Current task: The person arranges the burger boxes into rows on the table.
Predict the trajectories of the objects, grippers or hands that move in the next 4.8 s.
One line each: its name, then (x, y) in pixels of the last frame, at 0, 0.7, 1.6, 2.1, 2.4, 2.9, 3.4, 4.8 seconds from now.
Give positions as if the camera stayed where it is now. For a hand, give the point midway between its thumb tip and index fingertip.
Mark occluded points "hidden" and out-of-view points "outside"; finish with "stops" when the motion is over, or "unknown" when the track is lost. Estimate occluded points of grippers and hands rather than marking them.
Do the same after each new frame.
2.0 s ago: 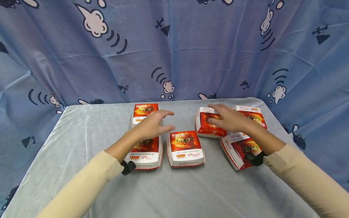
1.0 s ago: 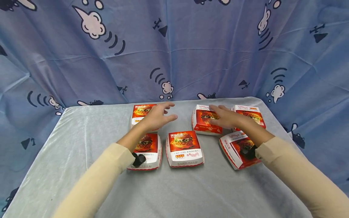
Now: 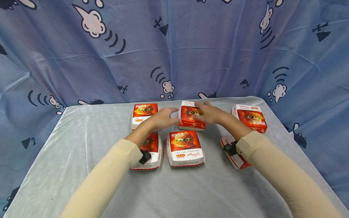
red and white burger box: (192, 115) (185, 115) stops
left hand: (186, 114) (186, 118) (188, 118) (189, 120) (191, 120) (187, 112) (189, 118) (183, 113)
right hand: (199, 109) (193, 111) (197, 114) (196, 109) (192, 113) stops

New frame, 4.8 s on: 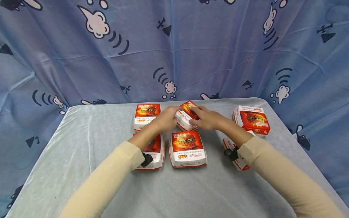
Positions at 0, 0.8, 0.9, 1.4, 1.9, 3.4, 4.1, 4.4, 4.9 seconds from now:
left hand: (185, 114) (185, 118) (185, 119) (186, 118) (185, 120) (184, 124) (185, 117) (189, 117) (201, 123)
right hand: (195, 115) (197, 112) (198, 112) (200, 111) (200, 111) (197, 112) (205, 109) (216, 111) (230, 120)

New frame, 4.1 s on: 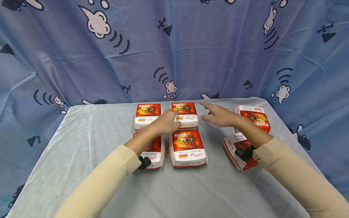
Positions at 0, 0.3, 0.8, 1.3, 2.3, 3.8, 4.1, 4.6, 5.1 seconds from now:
red and white burger box: (245, 150) (245, 150) (245, 150) (245, 150) (248, 149) (236, 146) stops
left hand: (185, 116) (190, 116) (201, 122) (210, 129) (223, 133) (238, 147) (237, 148) (237, 149) (237, 142)
right hand: (205, 109) (216, 110) (230, 119) (245, 125) (252, 136) (239, 132) (243, 132) (241, 136) (241, 136)

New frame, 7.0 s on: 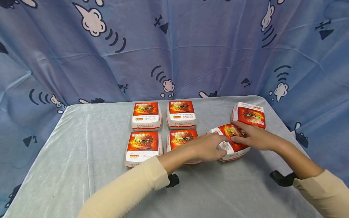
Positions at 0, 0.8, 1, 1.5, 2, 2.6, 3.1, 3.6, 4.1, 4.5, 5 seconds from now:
left hand: (233, 147) (228, 145) (230, 146) (230, 146) (230, 147) (230, 146) (229, 146) (229, 146) (228, 142) (225, 129) (216, 116)
right hand: (236, 131) (236, 129) (238, 128) (236, 131) (235, 133) (235, 133) (235, 133) (235, 132) (243, 117) (257, 111) (259, 113)

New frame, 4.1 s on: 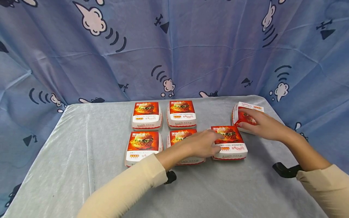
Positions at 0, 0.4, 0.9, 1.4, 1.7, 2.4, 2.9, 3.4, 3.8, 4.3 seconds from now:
red and white burger box: (249, 116) (248, 118) (248, 117) (240, 114) (235, 113) (223, 111) (218, 111) (217, 111) stops
left hand: (228, 142) (225, 129) (217, 116) (216, 112) (218, 111) (219, 114) (222, 116) (223, 118) (224, 120) (222, 117)
right hand: (244, 117) (257, 111) (260, 113) (250, 110) (246, 109) (233, 108) (229, 109) (229, 107) (225, 107) (224, 109)

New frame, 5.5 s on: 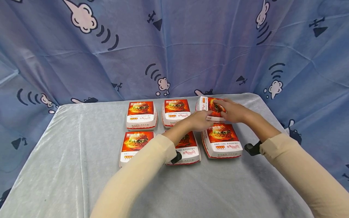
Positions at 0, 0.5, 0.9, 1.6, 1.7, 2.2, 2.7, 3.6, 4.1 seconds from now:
left hand: (219, 117) (219, 117) (218, 111) (211, 105) (211, 105) (210, 108) (212, 112) (216, 114) (216, 115)

